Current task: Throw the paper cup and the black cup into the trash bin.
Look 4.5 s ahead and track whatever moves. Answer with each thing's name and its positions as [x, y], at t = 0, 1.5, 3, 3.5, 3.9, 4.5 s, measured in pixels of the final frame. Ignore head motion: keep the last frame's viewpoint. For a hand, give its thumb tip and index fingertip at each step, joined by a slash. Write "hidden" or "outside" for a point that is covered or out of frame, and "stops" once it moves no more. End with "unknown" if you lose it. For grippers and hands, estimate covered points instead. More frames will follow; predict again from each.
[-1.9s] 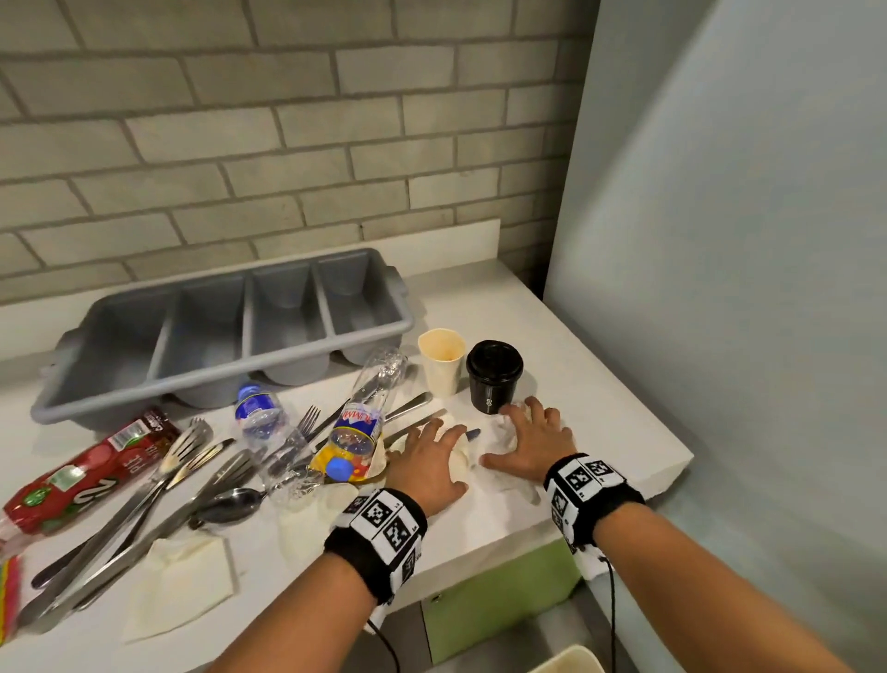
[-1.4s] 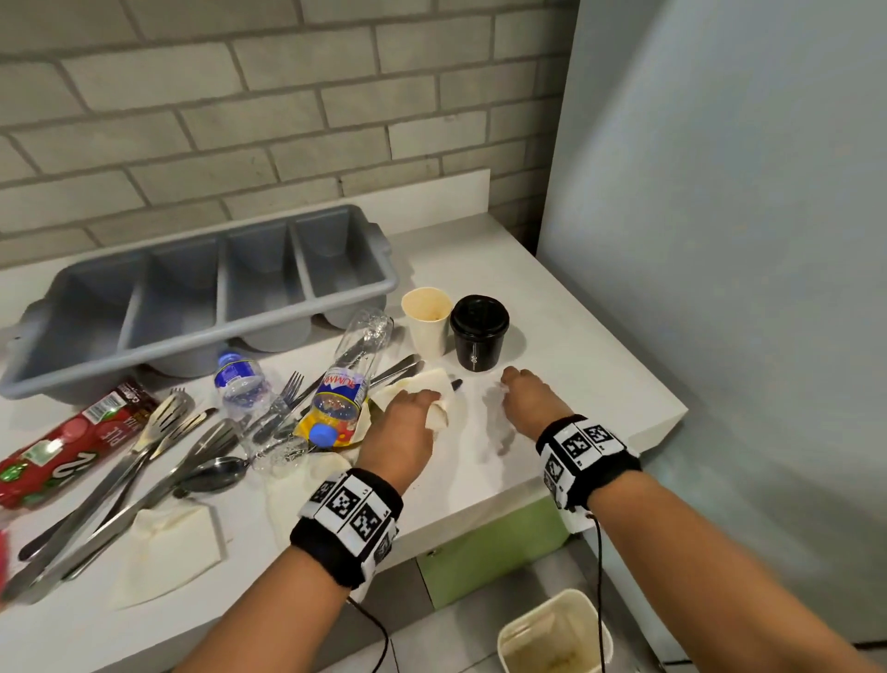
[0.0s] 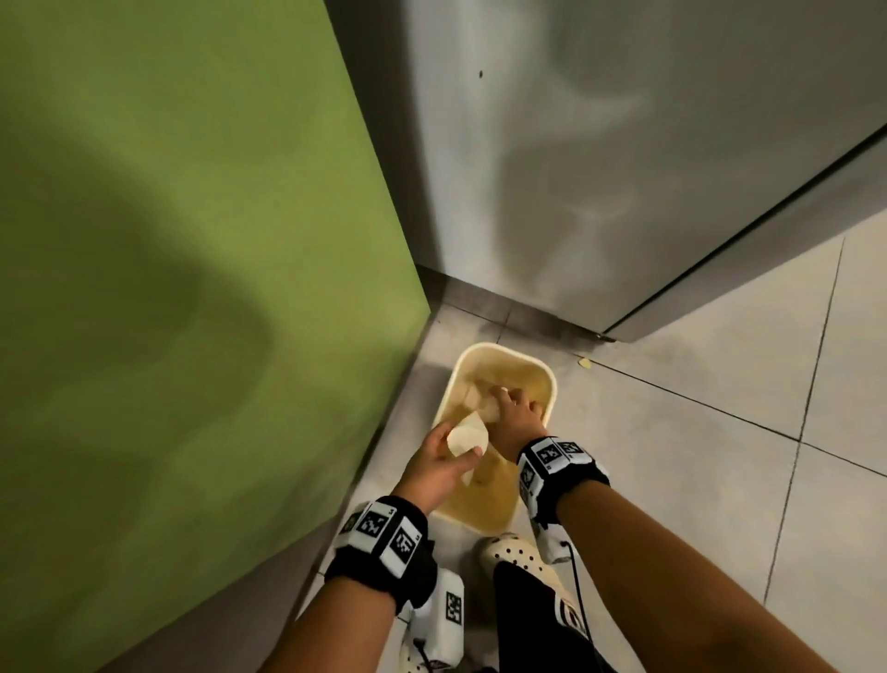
white paper cup: hidden hidden hidden [464, 443] [461, 432] [471, 499]
black lidded cup: hidden hidden hidden [517, 391] [489, 400] [480, 391]

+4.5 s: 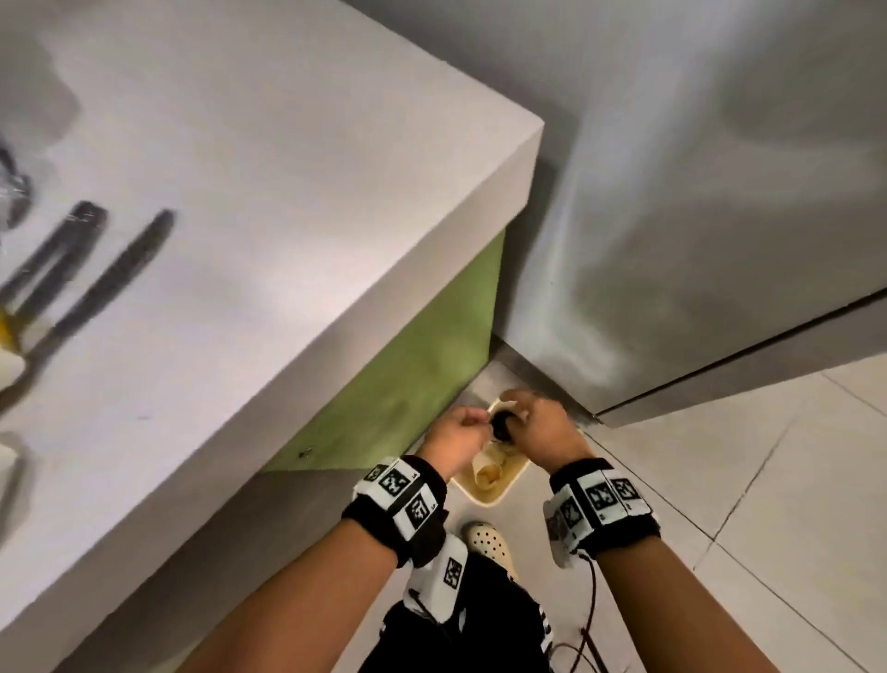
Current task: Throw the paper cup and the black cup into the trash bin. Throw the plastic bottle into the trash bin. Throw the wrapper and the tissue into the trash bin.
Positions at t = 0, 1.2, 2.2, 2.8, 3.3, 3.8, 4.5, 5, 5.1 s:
clear water bottle with blue label: outside outside outside [460, 456] [490, 436] [493, 434] hidden hidden hidden
clear water bottle with blue and red label: outside outside [276, 99] [522, 454] [517, 443] [518, 443] [493, 470] stops
left hand: [487, 432]/[492, 420] outside unknown
right hand: [513, 424]/[498, 404] outside [148, 263]/outside [518, 461]/[535, 426] [495, 463]/[506, 439] [487, 461]/[500, 452] [451, 435]/[446, 422] outside outside

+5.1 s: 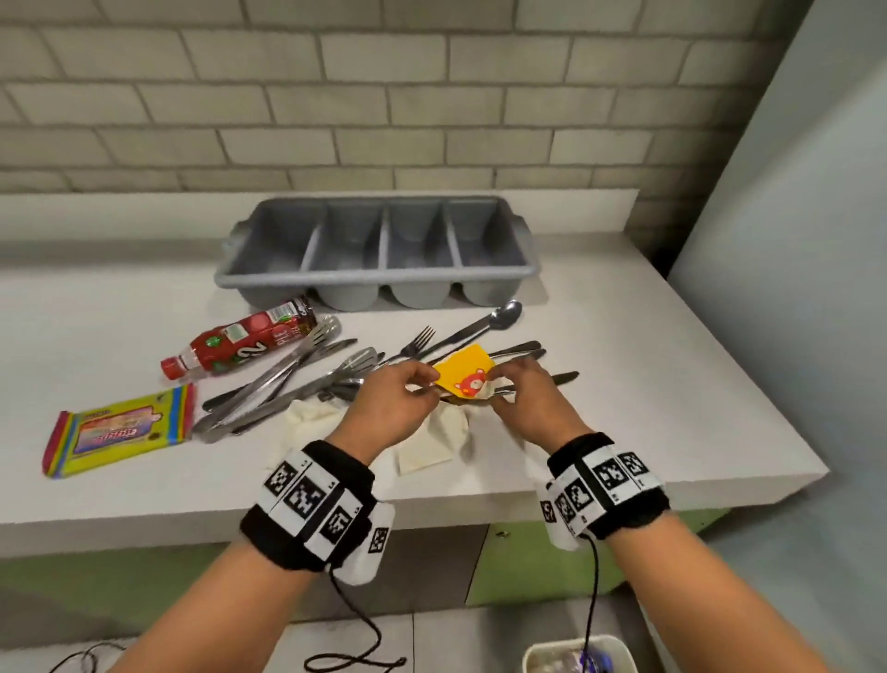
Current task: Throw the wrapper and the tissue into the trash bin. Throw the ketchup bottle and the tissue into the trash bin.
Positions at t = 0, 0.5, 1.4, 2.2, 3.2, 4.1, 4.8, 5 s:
small yellow wrapper: [466, 370] [464, 371] [771, 568] outside outside stops
flat white tissue: [434, 440] [439, 428] [670, 576] [573, 661] hidden hidden hidden hidden
red drink bottle: [245, 339] [245, 339] [245, 339] [245, 339] [245, 339] [245, 339] [263, 328] [263, 328]
flat white tissue: [310, 422] [310, 422] [310, 422] [310, 422] [310, 422] [310, 422] [306, 435] [310, 444]
left hand: [436, 388]/[440, 376] [443, 445]/[423, 389] [620, 540]/[672, 552] [557, 657]/[569, 654] [645, 649]/[657, 652] [317, 378]/[324, 364] [234, 366]/[229, 330] [230, 364]/[225, 330]
right hand: [495, 397]/[484, 378] [473, 404]/[469, 383] [797, 604]/[790, 593] outside [670, 655]/[661, 627] [407, 420]/[395, 401] [316, 453]/[310, 392] [320, 428]/[320, 398]

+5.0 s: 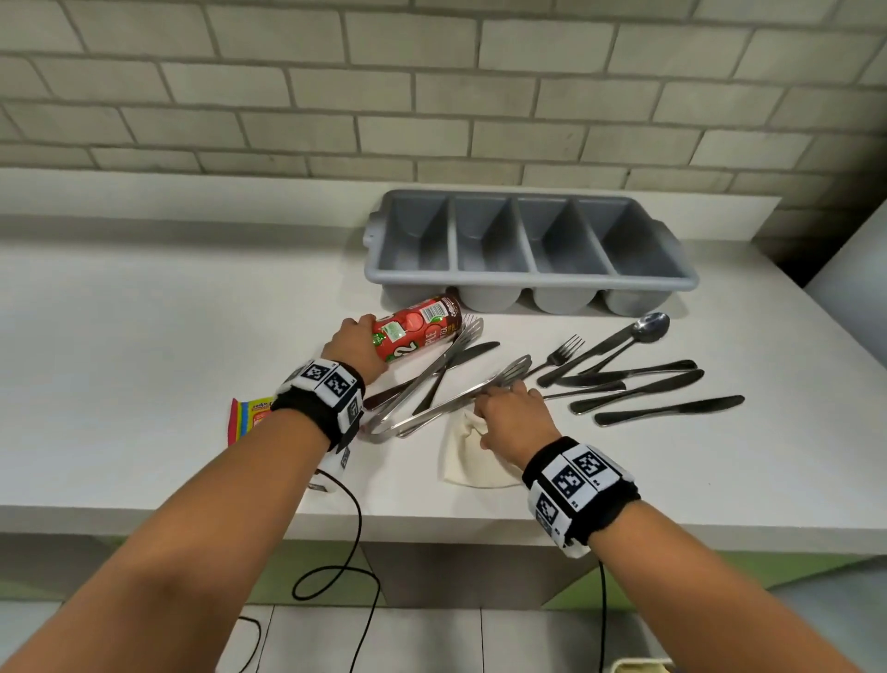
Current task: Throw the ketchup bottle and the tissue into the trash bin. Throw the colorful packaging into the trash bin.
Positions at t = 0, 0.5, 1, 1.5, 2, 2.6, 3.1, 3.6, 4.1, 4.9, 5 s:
red drink bottle: [412, 327] [436, 301] [814, 527] outside outside outside outside stops
flat white tissue: [473, 452] [488, 416] [824, 582] outside outside outside outside stops
left hand: [386, 363]/[375, 328] [411, 357]/[386, 301] [774, 584]/[736, 526] outside outside/[673, 670] outside outside unknown
right hand: [486, 438]/[479, 406] [505, 398]/[509, 377] [869, 586]/[867, 546] outside outside outside outside unknown

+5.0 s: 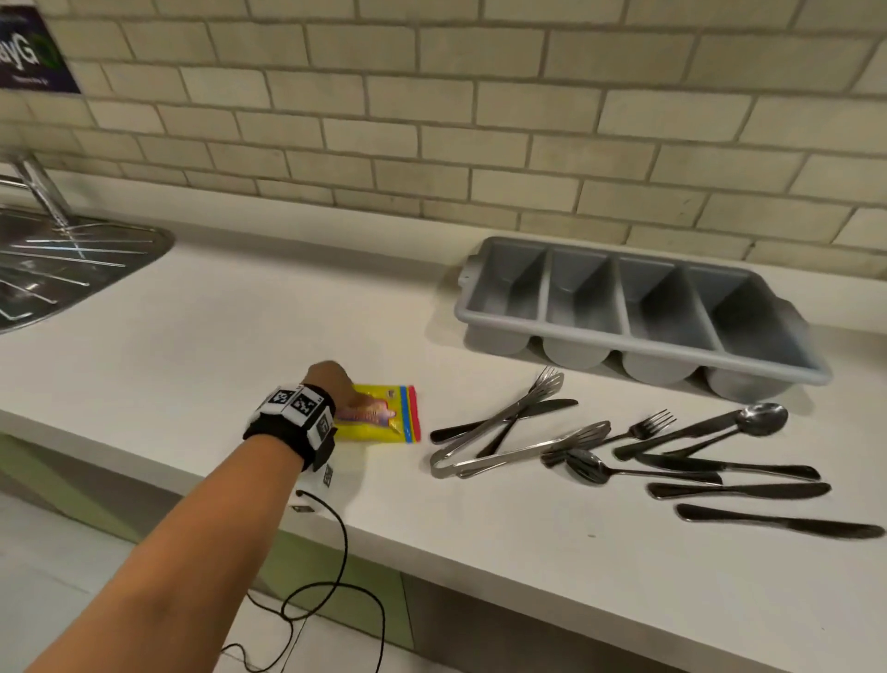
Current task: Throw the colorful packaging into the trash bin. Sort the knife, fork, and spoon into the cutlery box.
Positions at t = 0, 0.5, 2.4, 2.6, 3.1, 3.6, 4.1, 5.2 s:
steel table knife: [779, 522] [779, 522] [779, 522] [779, 522] [779, 522] [779, 522] [779, 522] [809, 517]
steel table knife: [739, 490] [739, 490] [739, 490] [739, 490] [739, 490] [739, 490] [746, 490] [781, 468]

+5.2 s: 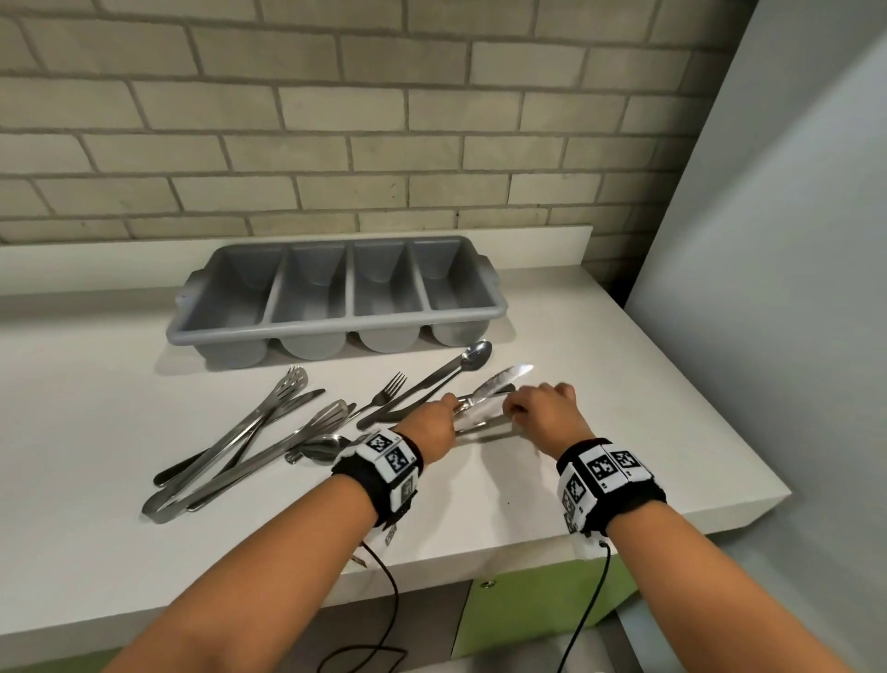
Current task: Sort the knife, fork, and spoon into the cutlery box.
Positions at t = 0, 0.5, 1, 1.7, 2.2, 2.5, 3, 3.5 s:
steel table knife: [492, 422] [471, 383] hidden hidden [255, 311] [255, 311] hidden hidden
steel table knife: [485, 390] [462, 381] hidden hidden [249, 312] [249, 312] hidden hidden
steel table knife: [416, 389] [416, 389] [416, 389] [416, 389] [416, 389] [416, 389] [436, 376] [415, 358]
right hand: [517, 411]/[504, 415] [486, 381]/[481, 366] unknown

